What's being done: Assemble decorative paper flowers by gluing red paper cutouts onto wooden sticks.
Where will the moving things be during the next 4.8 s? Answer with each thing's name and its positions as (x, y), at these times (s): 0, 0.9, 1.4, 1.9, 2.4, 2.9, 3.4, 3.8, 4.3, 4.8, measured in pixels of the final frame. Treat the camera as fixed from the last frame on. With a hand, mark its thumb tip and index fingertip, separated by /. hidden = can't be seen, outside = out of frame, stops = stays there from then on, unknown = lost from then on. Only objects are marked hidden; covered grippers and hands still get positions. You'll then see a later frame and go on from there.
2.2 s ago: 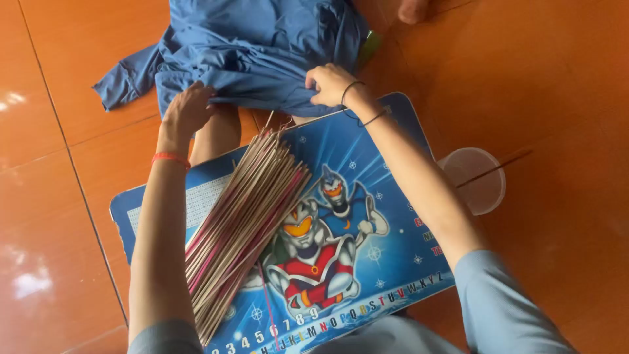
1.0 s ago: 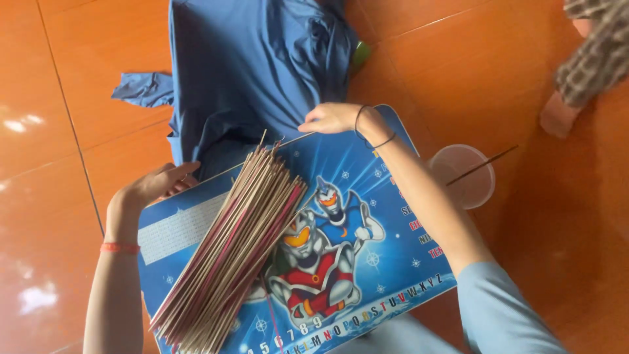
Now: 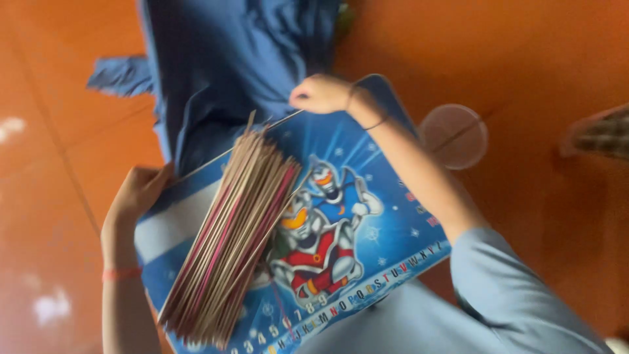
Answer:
bundle of wooden sticks: (229, 241) (229, 241) (229, 241) (229, 241) (229, 241) (219, 224) (214, 215) (198, 209) (207, 211) (218, 216)
left hand: (170, 166)/(166, 187) (164, 169)/(170, 182) (167, 154)/(173, 169) (181, 163)/(177, 177) (140, 148)/(156, 163) (261, 252)/(190, 211) (239, 237)/(191, 210) (222, 224)/(174, 199) (229, 217)/(172, 201) (193, 231)/(177, 219)
right hand: (293, 104)/(293, 104) (290, 102)/(290, 103) (290, 95)/(288, 95) (289, 97)/(288, 98) (301, 69)/(299, 74) (338, 133)/(335, 133) (314, 224)/(307, 215) (292, 243)/(290, 234) (279, 242)/(274, 233) (275, 244)/(269, 236)

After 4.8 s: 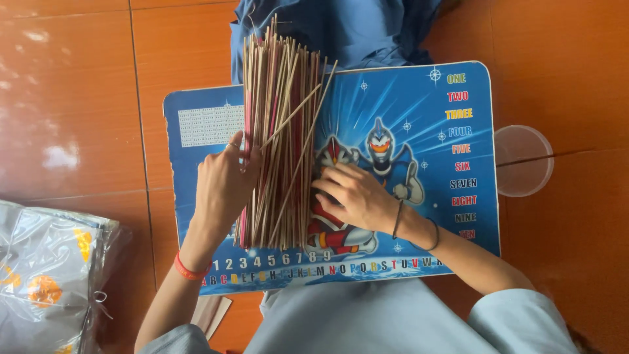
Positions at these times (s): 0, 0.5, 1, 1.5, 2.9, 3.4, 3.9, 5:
bundle of wooden sticks: (278, 146) (277, 150) (269, 147) (252, 144) (253, 117) stops
left hand: (255, 149)/(241, 131) (248, 163)/(241, 157) (246, 158)/(238, 156) (231, 153)/(222, 169) (194, 74)/(200, 92) (200, 69)/(202, 89) (203, 67)/(208, 88) (209, 78)/(187, 82)
right hand: (320, 197)/(317, 186) (315, 181)/(313, 156) (298, 159)/(292, 130) (286, 166)/(272, 137) unknown

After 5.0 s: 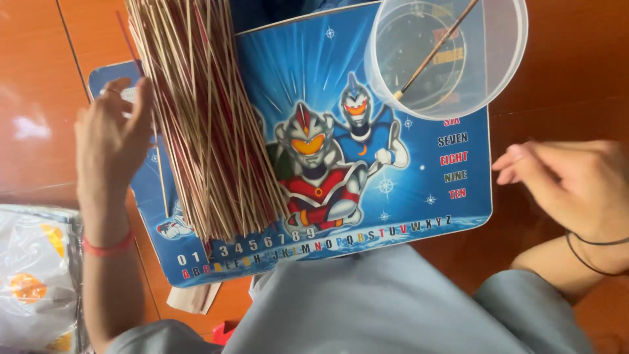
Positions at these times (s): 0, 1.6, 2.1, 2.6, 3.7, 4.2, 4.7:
right hand: (513, 147)/(500, 159) (401, 167)/(407, 166) (408, 174)/(406, 172) (433, 176)/(425, 174) (417, 170)/(411, 166) (421, 165)/(413, 162) (432, 171)/(422, 161)

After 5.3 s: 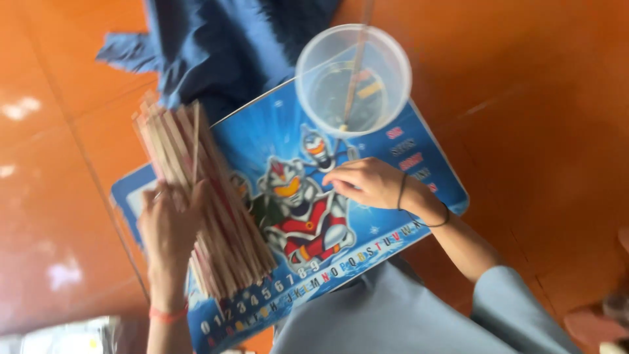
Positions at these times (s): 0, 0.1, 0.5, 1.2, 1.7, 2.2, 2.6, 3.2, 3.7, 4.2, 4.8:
bundle of wooden sticks: (204, 202) (202, 202) (208, 201) (213, 194) (213, 194) (213, 194) (213, 194) (211, 195) stops
left hand: (202, 185)/(182, 197) (213, 188)/(185, 199) (199, 189)/(180, 188) (180, 191)/(178, 200) (181, 186)/(181, 194) (199, 180)/(201, 183) (163, 170)/(168, 177) (176, 176)/(177, 192) (165, 172)/(173, 210) (156, 173)/(113, 166) (200, 182)/(188, 169)
right hand: (335, 186)/(328, 183) (330, 188)/(321, 185) (294, 192)/(288, 190) (268, 193)/(274, 189) (276, 191)/(283, 189) (284, 198)/(292, 196) (279, 198)/(271, 179) (250, 213)/(242, 195) (248, 211)/(241, 192) (261, 235)/(244, 199) (380, 240)/(339, 238)

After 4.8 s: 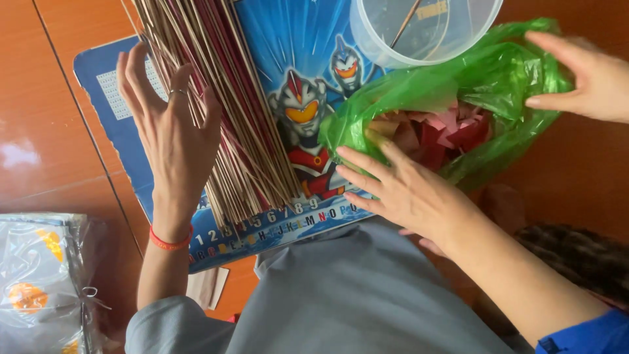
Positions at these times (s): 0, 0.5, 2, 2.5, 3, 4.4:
green plastic bag of red paper cutouts: (442, 113) (442, 113) (463, 122) (463, 134) (459, 127) (407, 147)
left hand: (207, 94)/(194, 74) (221, 104)/(196, 79) (254, 119)/(260, 101) (267, 124)/(272, 102) (382, 173)/(363, 99) (212, 83)/(195, 95)
right hand: (396, 199)/(351, 190) (417, 193)/(370, 180) (447, 229)/(418, 197) (449, 245)/(410, 231) (456, 237)/(408, 213) (496, 124)/(490, 113)

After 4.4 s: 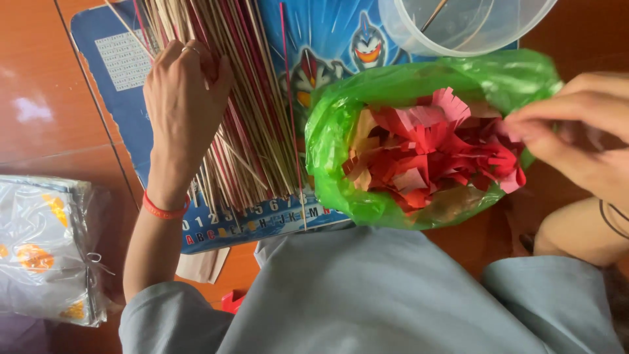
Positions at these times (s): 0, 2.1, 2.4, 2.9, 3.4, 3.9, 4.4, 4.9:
single wooden stick: hidden (318, 53) (306, 52) (257, 33) (286, 41) (298, 43) (352, 16) (353, 14)
long-handled glue brush: (433, 15) (433, 15) hidden hidden hidden hidden outside outside
left hand: (225, 57)/(207, 69) (279, 84)/(276, 43) (272, 105)/(269, 80) (230, 63)/(234, 55) (257, 74)/(262, 59) (265, 75)/(272, 60) (277, 89)/(287, 73) (276, 95)/(291, 85)

